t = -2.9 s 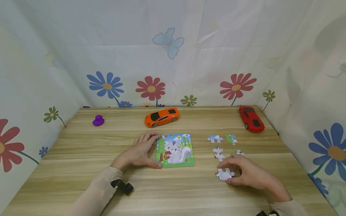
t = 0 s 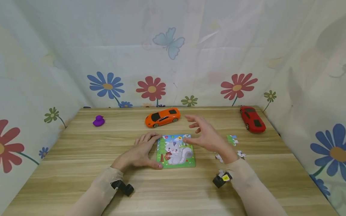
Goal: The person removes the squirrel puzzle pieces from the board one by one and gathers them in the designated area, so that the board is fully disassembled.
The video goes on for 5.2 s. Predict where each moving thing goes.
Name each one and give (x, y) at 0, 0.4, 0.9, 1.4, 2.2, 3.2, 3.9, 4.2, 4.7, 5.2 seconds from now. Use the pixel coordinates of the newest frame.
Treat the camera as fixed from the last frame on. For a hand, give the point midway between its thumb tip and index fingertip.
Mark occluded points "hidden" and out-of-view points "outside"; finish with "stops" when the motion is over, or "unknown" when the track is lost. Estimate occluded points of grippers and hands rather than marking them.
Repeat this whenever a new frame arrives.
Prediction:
sun-and-trees corner puzzle piece: (186, 139) (186, 139) (186, 139) (186, 139) (185, 140) (185, 140) (185, 140) (185, 140) (187, 136) (197, 127)
right hand: (181, 128) (180, 131) (178, 136) (179, 140) (179, 146) (179, 141) (179, 140) (180, 139) (183, 135) (193, 127)

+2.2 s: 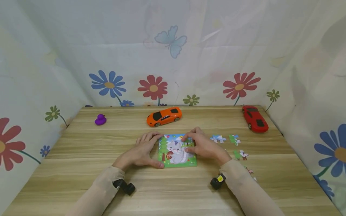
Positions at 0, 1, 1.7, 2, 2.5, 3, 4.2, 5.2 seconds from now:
sun-and-trees corner puzzle piece: (187, 139) (187, 139) (186, 139) (187, 139) (189, 136) (199, 126) (202, 139) (203, 140)
right hand: (180, 145) (180, 141) (181, 140) (182, 139) (184, 135) (194, 126) (199, 138) (199, 139)

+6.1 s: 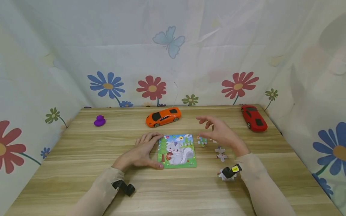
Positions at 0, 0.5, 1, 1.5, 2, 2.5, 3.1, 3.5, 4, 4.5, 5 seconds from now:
squirrel tail-tip puzzle piece: (188, 149) (188, 149) (188, 149) (188, 149) (188, 148) (188, 148) (187, 147) (191, 139) (201, 132) (208, 142) (206, 152)
right hand: (193, 126) (186, 132) (180, 142) (180, 148) (180, 150) (180, 149) (180, 147) (186, 139) (195, 132) (202, 141) (200, 152)

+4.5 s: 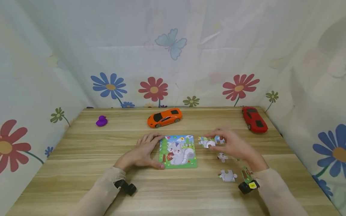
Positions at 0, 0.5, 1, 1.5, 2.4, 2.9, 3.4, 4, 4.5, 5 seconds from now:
squirrel tail-tip puzzle piece: (209, 143) (207, 153) (206, 155) (206, 155) (206, 156) (203, 156) (203, 156) (203, 156) hidden hidden
right hand: (203, 142) (201, 153) (200, 153) (201, 154) (201, 153) (200, 143) (192, 143) (185, 150) (184, 157) (185, 157)

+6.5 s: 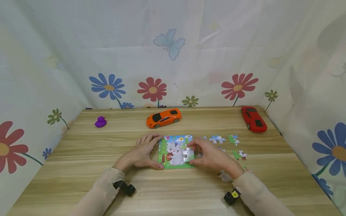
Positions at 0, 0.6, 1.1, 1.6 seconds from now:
tail-and-grass corner puzzle piece: (189, 155) (194, 149) (206, 151) (208, 163)
right hand: (185, 153) (190, 148) (202, 149) (203, 162)

